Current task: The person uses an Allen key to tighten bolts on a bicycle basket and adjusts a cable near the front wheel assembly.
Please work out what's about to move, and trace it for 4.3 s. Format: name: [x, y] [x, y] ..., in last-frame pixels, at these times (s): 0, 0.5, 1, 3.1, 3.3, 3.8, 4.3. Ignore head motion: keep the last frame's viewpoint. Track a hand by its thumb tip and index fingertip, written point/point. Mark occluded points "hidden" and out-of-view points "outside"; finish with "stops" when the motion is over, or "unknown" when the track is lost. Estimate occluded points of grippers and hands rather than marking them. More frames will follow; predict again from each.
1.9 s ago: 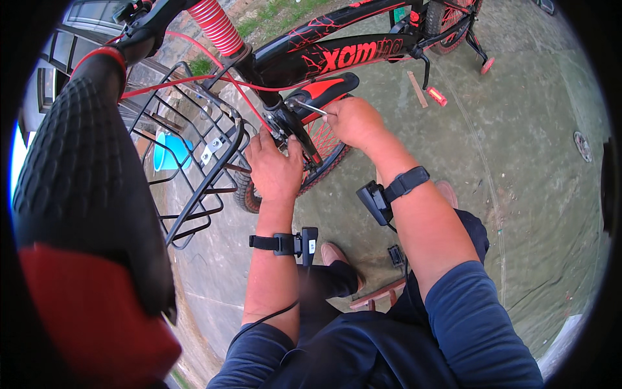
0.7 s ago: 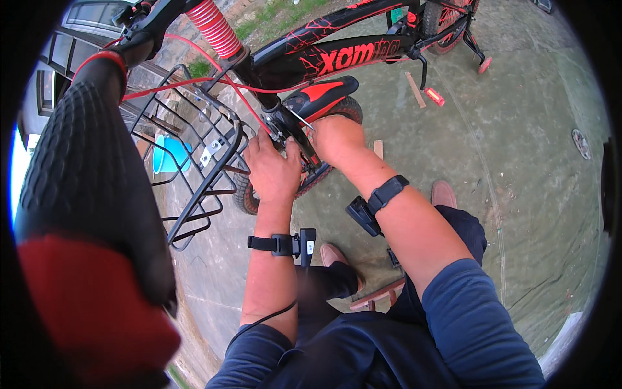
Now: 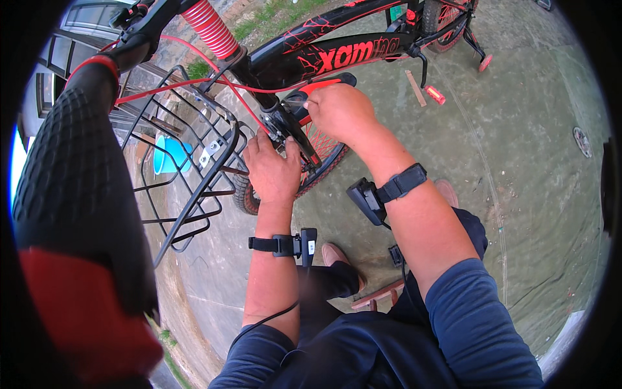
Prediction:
black and red child's bicycle with basket: [287, 60] [288, 60] [288, 58] [304, 60] [317, 57] [308, 51] [295, 64]
silver L-shaped wrench: [300, 105] [303, 111] [305, 116] [287, 204] [279, 188] hidden hidden
left hand: [289, 140]/[261, 131] [289, 141]/[261, 131] [291, 140]/[261, 129] [280, 193]/[290, 191] [280, 182]/[284, 183] [269, 143]/[259, 136] [258, 150]/[259, 153]
right hand: [312, 106]/[317, 108] [300, 113]/[308, 116] [326, 130]/[326, 129] [285, 123]/[298, 105] [296, 130]/[305, 105] [286, 139]/[296, 103] [278, 141]/[283, 111]

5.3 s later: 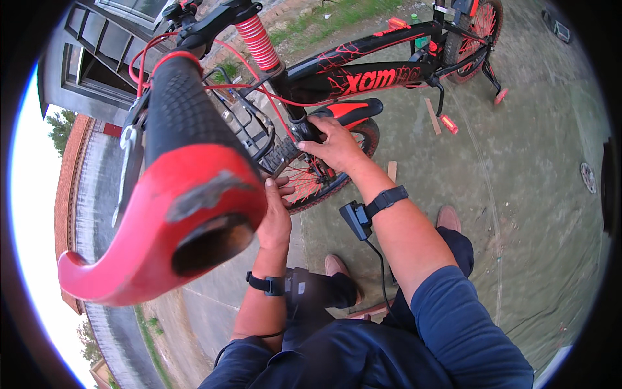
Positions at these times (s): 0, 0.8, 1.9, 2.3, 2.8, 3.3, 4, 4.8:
black and red child's bicycle with basket: [316, 80] [314, 81] [309, 83] [321, 76] [323, 74] [322, 74] [340, 65] [363, 59]
silver L-shaped wrench: hidden [276, 173] hidden hidden hidden hidden [300, 155] [290, 163]
left hand: [271, 182]/[273, 175] [283, 165]/[277, 160] [285, 160]/[285, 145] [288, 147]/[291, 135] [293, 155]/[294, 143] [301, 160]/[301, 153] [307, 162]/[314, 158] [291, 172]/[299, 168]

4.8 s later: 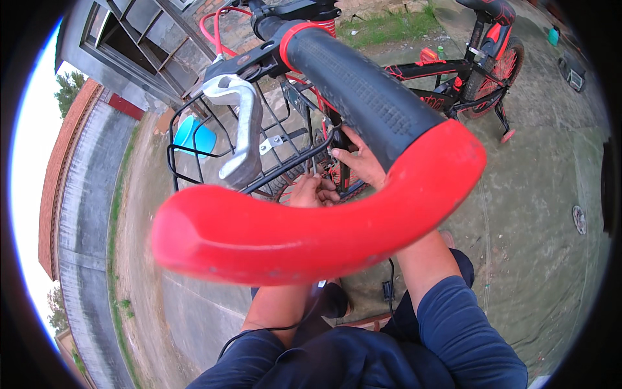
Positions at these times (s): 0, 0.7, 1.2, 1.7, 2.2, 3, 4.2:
black and red child's bicycle with basket: [398, 83] [411, 76] [357, 92] [351, 94] stops
silver L-shaped wrench: [315, 167] [301, 180] [300, 182] [299, 184] [299, 186] [294, 192] [294, 193]
left hand: [315, 176]/[322, 174] [299, 194]/[310, 191] [291, 201]/[299, 194] [296, 199]/[304, 192] [296, 200]/[304, 193] [290, 202]/[299, 196] [292, 204]/[301, 197]
right hand: [334, 152]/[341, 127] [333, 152]/[342, 127] [327, 155]/[339, 127] [326, 160]/[338, 128] [326, 157]/[340, 131] [366, 134]/[368, 141] [363, 128]/[364, 137]

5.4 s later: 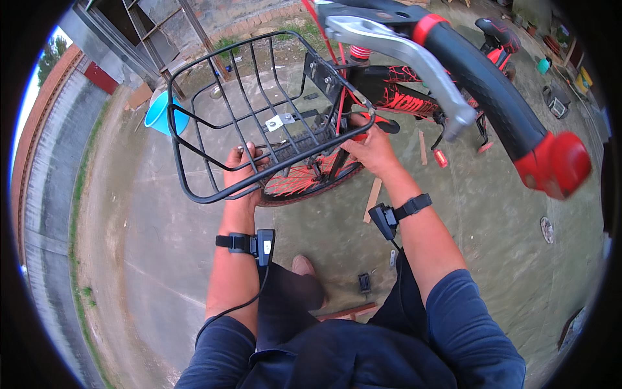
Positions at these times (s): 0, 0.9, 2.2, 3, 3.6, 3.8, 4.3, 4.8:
black and red child's bicycle with basket: [369, 86] [391, 87] [388, 87] stops
silver L-shaped wrench: [253, 152] [292, 111] [313, 109] [316, 131] [308, 113] [303, 110] [306, 114] [299, 121]
left hand: [249, 144]/[252, 149] [292, 107]/[293, 109] [310, 98]/[310, 102] [312, 115]/[315, 123] [300, 101]/[302, 104] [298, 99]/[299, 102] [301, 106]/[302, 110] [288, 103]/[292, 100]
right hand: [339, 144]/[347, 118] [343, 148]/[354, 123] [341, 152]/[351, 119] [343, 153]/[348, 134] [343, 151]/[348, 121] stops

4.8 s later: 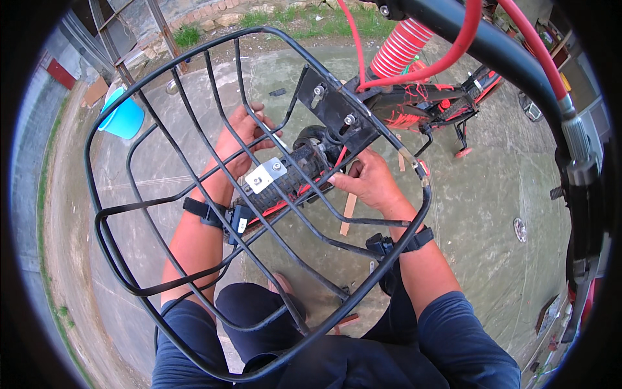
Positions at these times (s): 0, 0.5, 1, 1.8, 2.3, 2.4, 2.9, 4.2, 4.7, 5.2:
silver L-shaped wrench: [274, 137] [293, 148] [298, 141] [299, 138] [296, 134] [295, 133] [298, 133] [285, 143] [282, 143] hidden
left hand: [261, 114]/[265, 109] [295, 163]/[297, 150] [302, 156]/[306, 154] [313, 149]/[307, 159] [310, 150]/[301, 153] [309, 150]/[300, 150] [313, 144]/[307, 141] [304, 155]/[296, 148] [293, 163]/[293, 148] [256, 237]/[238, 200]
right hand: [329, 180]/[337, 137] [328, 180]/[335, 151] [329, 180]/[341, 143] [329, 181]/[336, 136] [328, 180]/[339, 136] [328, 181]/[339, 137] [327, 181]/[338, 136] [332, 179]/[328, 147] [327, 161]/[332, 166] [324, 156]/[329, 151]

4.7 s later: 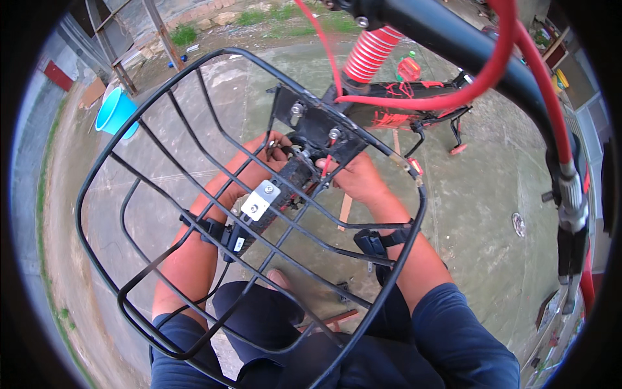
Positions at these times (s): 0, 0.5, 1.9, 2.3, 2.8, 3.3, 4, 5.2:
left hand: [288, 164]/[287, 149] [253, 233]/[236, 198] [255, 241]/[234, 214] [255, 241]/[235, 214] [255, 240]/[233, 213] [256, 241]/[237, 215] [279, 162]/[284, 144] [285, 164]/[282, 154]
right hand: [318, 162]/[323, 166] [316, 157]/[321, 152] [315, 158]/[326, 158] [316, 155]/[326, 157] [315, 156]/[321, 153] [319, 157]/[317, 146] [316, 158]/[316, 149] [315, 168]/[314, 144]

